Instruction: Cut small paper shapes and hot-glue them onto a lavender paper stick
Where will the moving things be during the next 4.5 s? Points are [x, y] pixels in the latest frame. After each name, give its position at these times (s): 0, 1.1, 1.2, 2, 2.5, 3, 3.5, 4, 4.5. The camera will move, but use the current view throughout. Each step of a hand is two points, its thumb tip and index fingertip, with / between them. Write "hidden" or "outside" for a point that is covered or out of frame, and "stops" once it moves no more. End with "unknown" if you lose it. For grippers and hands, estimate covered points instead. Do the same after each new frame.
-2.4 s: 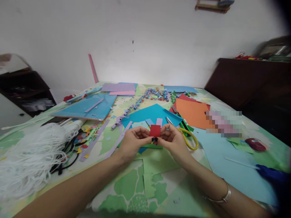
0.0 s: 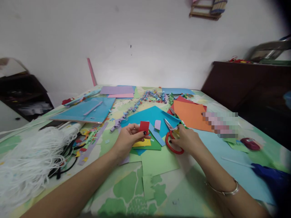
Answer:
red and yellow scissors: [175, 136] [165, 144] [165, 144] [164, 146] stops
left hand: [148, 132]/[142, 131] [142, 128]/[142, 127] stops
right hand: [174, 139]/[178, 132] [159, 150]/[156, 139] [158, 151]/[155, 140] [158, 151]/[154, 139] [157, 153]/[153, 139] [158, 155]/[153, 139] [158, 153]/[151, 139] stops

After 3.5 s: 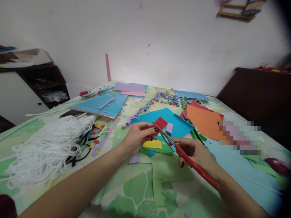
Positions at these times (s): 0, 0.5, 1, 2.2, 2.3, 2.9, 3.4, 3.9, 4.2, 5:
small red paper piece: [159, 125] [158, 125] [158, 125] [155, 125] stops
red and yellow scissors: [183, 153] [182, 153] [183, 153] [182, 147] [182, 150] [183, 151] [183, 151] [182, 152] [183, 145] [183, 146]
right hand: [174, 159]/[166, 143] [174, 159]/[165, 143] [173, 160]/[166, 142] [179, 156]/[173, 146] [178, 157]/[172, 147] [177, 158]/[171, 150] [176, 158]/[169, 149] [175, 158]/[168, 152] [174, 151]/[172, 141] [174, 152]/[172, 139]

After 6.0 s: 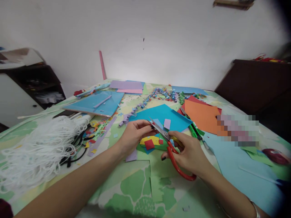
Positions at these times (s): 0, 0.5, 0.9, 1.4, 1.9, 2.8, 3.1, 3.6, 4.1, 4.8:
left hand: [156, 126]/[155, 127] [154, 126]/[153, 126] [154, 125]/[153, 125] [152, 123]/[152, 124] [152, 124]/[152, 122] [150, 123]/[151, 119] [154, 125]/[152, 121] stops
right hand: [164, 151]/[166, 138] [165, 150]/[166, 137] [166, 149]/[167, 136] [166, 147]/[169, 135] [165, 148]/[168, 136] [168, 143]/[171, 132] [166, 147]/[168, 135] [166, 147]/[169, 136] [167, 148]/[169, 137] [167, 147]/[170, 134]

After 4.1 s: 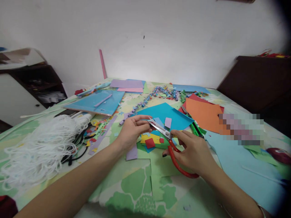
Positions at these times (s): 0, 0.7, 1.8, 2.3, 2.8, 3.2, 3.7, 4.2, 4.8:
left hand: [153, 127]/[153, 118] [154, 125]/[152, 119] [151, 128]/[152, 119] [154, 128]/[152, 119] [152, 125]/[149, 117] stops
right hand: [167, 147]/[169, 136] [168, 146]/[170, 133] [167, 148]/[169, 136] [165, 149]/[169, 135] [165, 148]/[169, 135] [165, 148]/[169, 135] [165, 148]/[169, 136] [164, 152]/[166, 139] [163, 153]/[163, 141]

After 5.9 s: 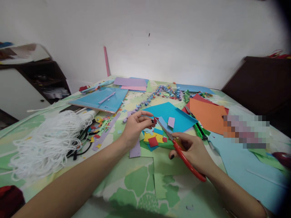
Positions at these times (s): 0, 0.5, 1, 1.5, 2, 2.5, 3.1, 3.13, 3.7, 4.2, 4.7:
small red paper piece: [155, 121] [154, 121] [154, 121] [152, 121] [152, 120] [151, 120] [160, 128] [160, 127] [171, 139] [171, 140] [171, 141]
red and yellow scissors: [177, 147] [178, 147] [178, 147] [178, 146] [179, 145] [179, 145] [189, 134] [189, 134] [196, 138] stops
left hand: [155, 122]/[153, 116] [155, 120]/[155, 120] [154, 119]/[154, 120] [154, 118]/[153, 119] [153, 119]/[153, 118] [152, 118]/[150, 114] [161, 126]/[161, 125] [162, 127]/[161, 125] [171, 138]/[171, 136] [172, 138]/[171, 138] [173, 141]/[172, 141]

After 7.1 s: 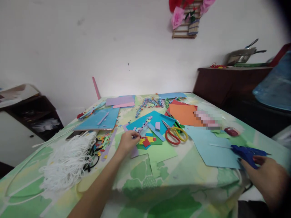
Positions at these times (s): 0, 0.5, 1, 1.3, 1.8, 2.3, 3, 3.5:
small red paper piece: [139, 137] [156, 161] [151, 155] [165, 169] [163, 175] stops
decorated lavender paper stick: [144, 127] [160, 146] [159, 146] [155, 152] stops
blue hot glue gun: hidden [254, 159] [241, 169] [225, 181] [211, 184] stops
fringed light green paper scrap: [246, 144] [247, 143] [222, 152] [200, 160] [185, 167] stops
left hand: [137, 138]/[140, 138] [151, 163]/[155, 163] [147, 157]/[149, 157] [157, 174]/[163, 174] [160, 186]/[161, 186] [158, 183]/[161, 185] stops

